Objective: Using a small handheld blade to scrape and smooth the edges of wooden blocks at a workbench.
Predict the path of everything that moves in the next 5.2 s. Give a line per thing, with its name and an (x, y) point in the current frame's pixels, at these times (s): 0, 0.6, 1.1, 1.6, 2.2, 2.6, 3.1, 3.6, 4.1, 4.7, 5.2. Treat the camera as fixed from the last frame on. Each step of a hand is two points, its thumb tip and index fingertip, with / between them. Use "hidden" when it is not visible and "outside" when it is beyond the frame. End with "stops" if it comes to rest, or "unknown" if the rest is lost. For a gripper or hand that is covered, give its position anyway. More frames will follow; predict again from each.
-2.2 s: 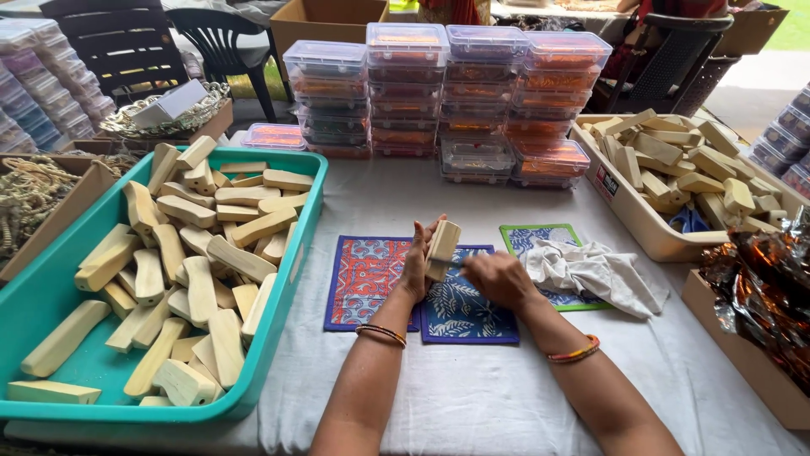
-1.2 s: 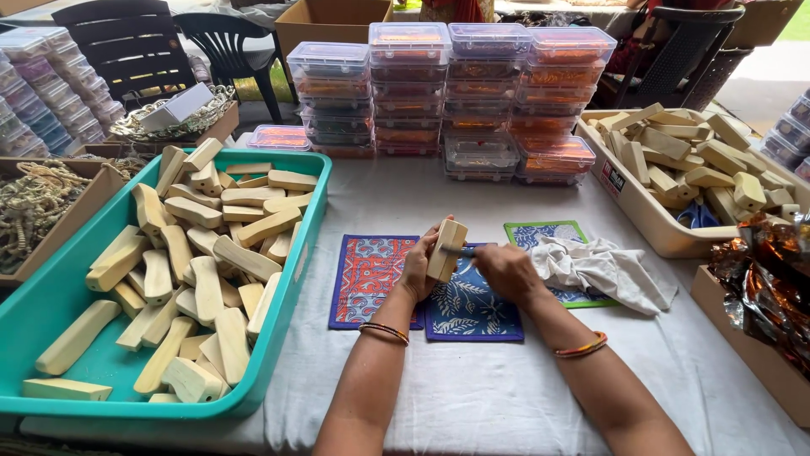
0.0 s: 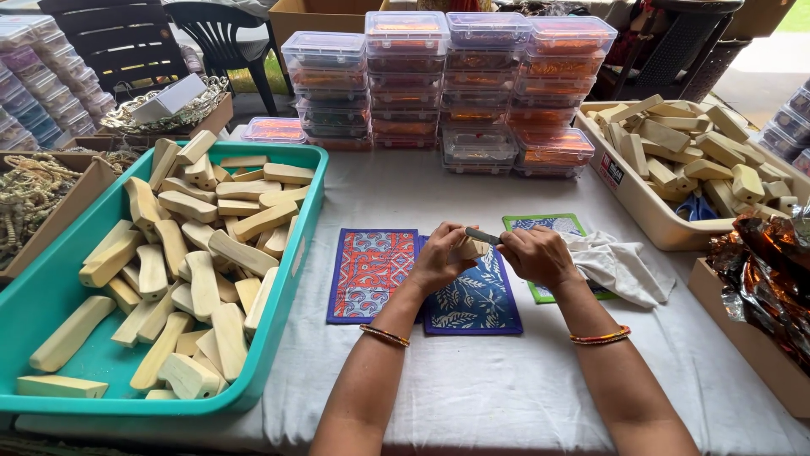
pale wooden block: (470, 248) (450, 233) (449, 243) (453, 239) (454, 226) (454, 231) stops
small metal blade: (485, 237) (469, 250) (471, 247) (483, 225) (460, 254) (479, 221) (480, 217) (476, 226) (471, 226) (471, 242) (462, 248)
left hand: (479, 264)/(478, 227) (451, 227)/(439, 204) (439, 226)/(459, 215) (458, 240)/(435, 221) (443, 229)/(450, 202) (441, 227)/(456, 212) (443, 229)/(457, 213) (434, 228)/(452, 216) (429, 219)/(453, 209) (429, 219)/(455, 211) (433, 225)/(451, 214)
right hand: (494, 246)/(507, 242) (480, 254)/(491, 257) (478, 247)/(489, 255) (494, 235)/(498, 234) (471, 259)/(482, 255) (486, 232)/(495, 234) (488, 227)/(496, 232) (484, 236)/(493, 243) (481, 237)/(493, 246) (473, 249)/(486, 254) (473, 256)/(483, 255)

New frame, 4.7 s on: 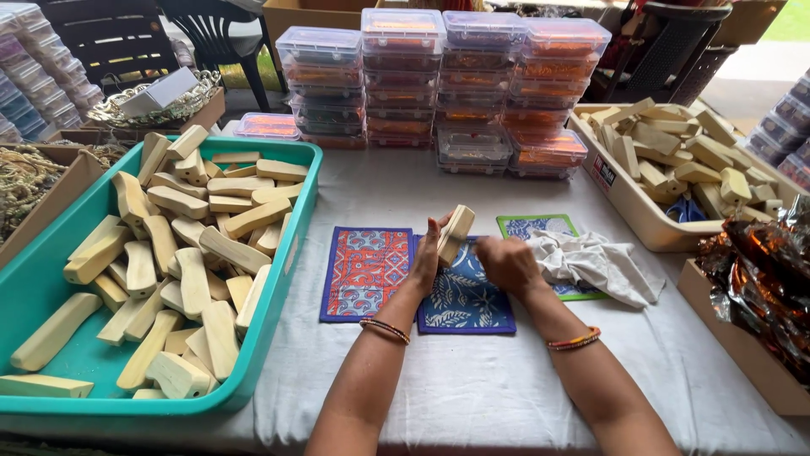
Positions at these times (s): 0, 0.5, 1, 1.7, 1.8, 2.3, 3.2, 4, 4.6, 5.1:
small metal blade: (470, 241) (461, 247) (471, 238) (458, 254) (475, 223) (476, 220) (456, 247) (466, 236) (466, 237) (478, 228)
left hand: (429, 217)/(454, 209) (433, 224)/(450, 212) (437, 225)/(450, 210) (441, 229)/(450, 208) (441, 231)/(450, 210) (434, 226)/(449, 210) (433, 226)/(449, 213) (433, 227)/(451, 216) (463, 237)/(448, 209) (474, 248)/(464, 219)
right hand: (471, 248)/(485, 253) (472, 255)/(482, 254) (478, 244)/(489, 252) (472, 251)/(482, 252) (481, 233)/(493, 237) (483, 232)/(493, 237) (465, 256)/(479, 255) (473, 243)/(484, 249) (476, 245)/(481, 242) (489, 238)/(494, 236)

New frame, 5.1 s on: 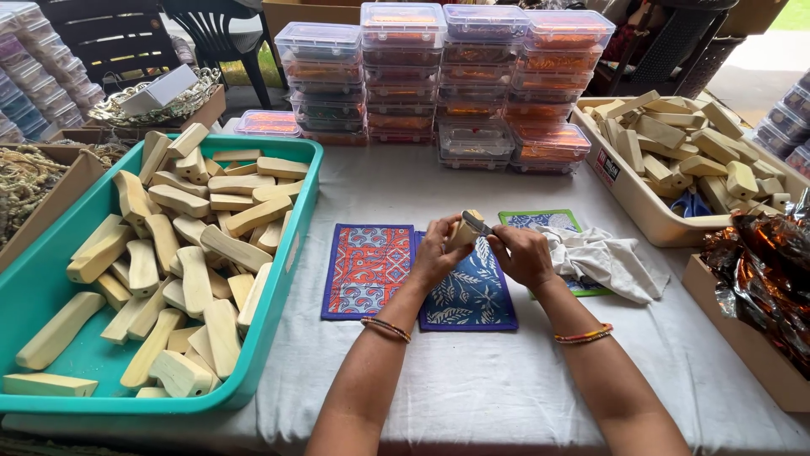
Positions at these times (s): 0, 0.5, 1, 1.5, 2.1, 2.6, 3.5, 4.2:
pale wooden block: (464, 232) (470, 246) (467, 245) (446, 236) (448, 235) (444, 235) stops
small metal blade: (478, 225) (475, 228) (489, 212) (445, 254) (463, 233) (457, 240) (462, 234) (469, 222)
left hand: (475, 246)/(464, 217) (482, 256)/(468, 231) (475, 251)/(468, 229) (433, 221)/(456, 219) (434, 226)/(452, 215) (433, 225)/(450, 215) (426, 225)/(445, 211) (426, 225)/(451, 221)
right hand: (489, 236)/(494, 234) (488, 232)/(494, 244) (498, 221)/(508, 229) (455, 260)/(467, 260) (470, 240)/(477, 242) (466, 244)/(475, 250) (470, 245)/(478, 246) (474, 233)/(477, 238)

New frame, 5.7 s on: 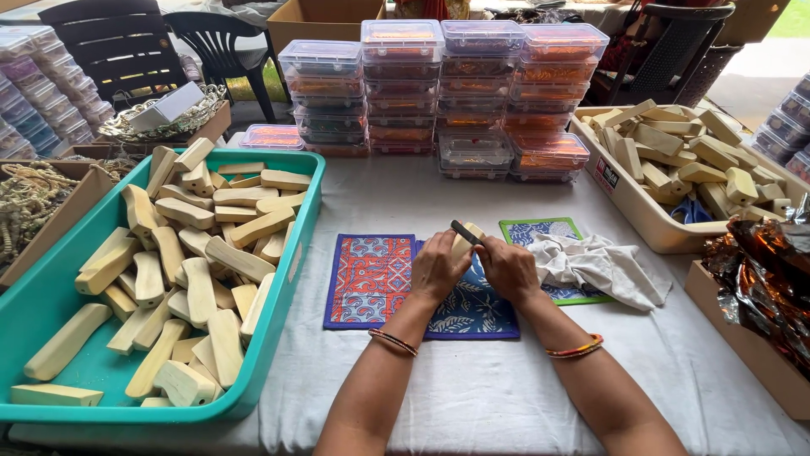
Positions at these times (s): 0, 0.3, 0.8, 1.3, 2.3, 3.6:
pale wooden block: (462, 243) (456, 252) (446, 226) (438, 244) (444, 252) (458, 259)
small metal blade: (467, 236) (467, 245) (483, 232) (458, 258) (485, 238) (493, 238)
left hand: (468, 250)/(452, 223) (466, 262)/(439, 212) (450, 240)/(414, 213) (434, 238)/(415, 214) (442, 235)/(439, 217) (453, 275)/(452, 249)
right hand: (476, 245)/(485, 245) (477, 253)/(489, 262) (493, 240)/(490, 251) (469, 266)/(474, 267) (483, 243)/(491, 231) (543, 277)/(547, 257)

